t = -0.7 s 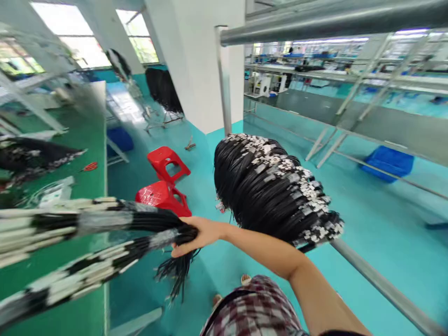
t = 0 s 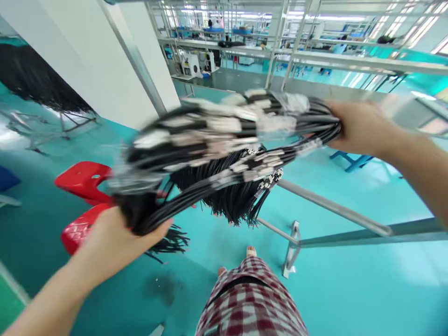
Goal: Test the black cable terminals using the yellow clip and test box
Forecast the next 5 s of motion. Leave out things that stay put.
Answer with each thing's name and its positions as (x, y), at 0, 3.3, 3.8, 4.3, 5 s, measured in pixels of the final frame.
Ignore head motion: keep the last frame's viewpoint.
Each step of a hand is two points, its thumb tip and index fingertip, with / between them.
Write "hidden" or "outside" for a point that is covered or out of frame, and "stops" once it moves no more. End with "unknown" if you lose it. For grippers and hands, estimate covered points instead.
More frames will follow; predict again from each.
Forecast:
right hand: (320, 130)/(315, 116) outside outside outside outside

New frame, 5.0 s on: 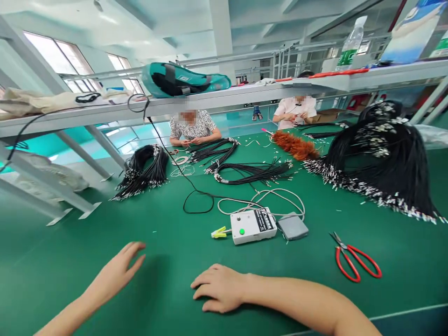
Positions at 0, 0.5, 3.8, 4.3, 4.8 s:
slim black cable bundle with white connectors: (218, 175) (219, 173) (145, 311) (142, 271) (126, 256)
left hand: (144, 254)/(146, 250) (236, 184)/(236, 178) (133, 234)/(135, 225) (152, 196)/(156, 187) (179, 277)/(172, 283)
right hand: (203, 314)/(196, 300) (202, 302)/(201, 296) unknown

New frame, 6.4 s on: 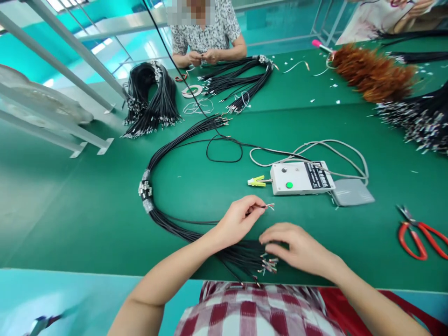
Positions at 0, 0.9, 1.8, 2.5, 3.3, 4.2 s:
single black cable: (246, 211) (239, 212) (241, 210) (238, 212) (231, 189) (234, 187)
left hand: (264, 209)/(266, 210) (258, 204)/(252, 211) (258, 200)/(254, 204) (252, 204)/(253, 210) (243, 181)/(242, 184) (245, 180)/(245, 183)
right hand: (266, 247)/(258, 244) (258, 202)/(257, 204) (258, 203)/(259, 209) (255, 205)/(260, 210) (261, 179)/(263, 183) (262, 180)/(263, 182)

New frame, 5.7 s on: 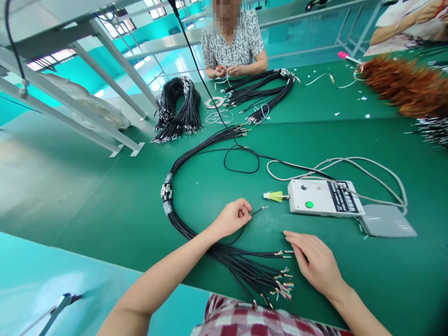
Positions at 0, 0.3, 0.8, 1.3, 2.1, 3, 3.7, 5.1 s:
single black cable: (249, 216) (255, 231) (213, 180) (224, 172) stops
single black cable: hidden hidden hidden hidden (256, 240) (263, 226) (259, 226) (252, 224)
left hand: (252, 219)/(253, 212) (246, 222)/(247, 221) (214, 158)/(210, 162) (229, 177)/(226, 174) (230, 246)/(234, 244) (283, 225)/(281, 228) (283, 226)/(272, 226) (273, 219)/(264, 221)
right hand: (296, 245)/(287, 240) (296, 242)/(287, 236) (293, 242)/(286, 234) (293, 242)/(287, 232) (296, 239)/(292, 230) (277, 274)/(272, 275) (281, 218)/(281, 222) (277, 231)/(268, 222)

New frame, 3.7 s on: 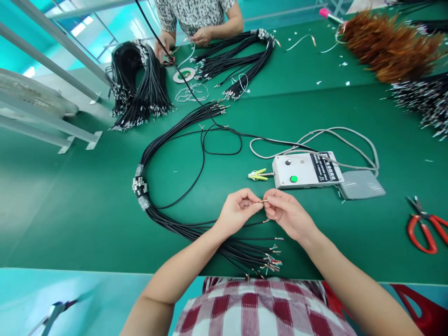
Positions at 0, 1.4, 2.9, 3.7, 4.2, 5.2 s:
left hand: (268, 205)/(258, 206) (257, 198)/(249, 202) (255, 201)/(254, 203) (263, 205)/(261, 201) (255, 198)/(252, 202) (253, 199)/(254, 204)
right hand: (266, 197)/(266, 200) (263, 210)/(253, 202) (258, 200)/(258, 202) (254, 205)/(258, 208) (256, 203)/(259, 208) (263, 200)/(260, 201)

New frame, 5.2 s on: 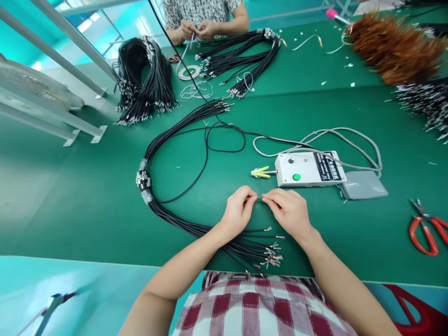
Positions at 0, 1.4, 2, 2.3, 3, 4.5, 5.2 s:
single black cable: (242, 203) (241, 206) (243, 204) (239, 194) (235, 177) (228, 175) (187, 158)
left hand: (256, 196)/(256, 201) (256, 196)/(257, 201) (257, 198)/(258, 203) (249, 187)/(248, 193) (247, 172)/(244, 176) (243, 170)/(237, 173) (177, 132)/(173, 132)
right hand: (266, 198)/(263, 198) (263, 198)/(261, 200) (264, 199)/(260, 202) (274, 191)/(270, 192) (265, 169)/(268, 175) (299, 189)/(301, 180) (265, 220)/(257, 219)

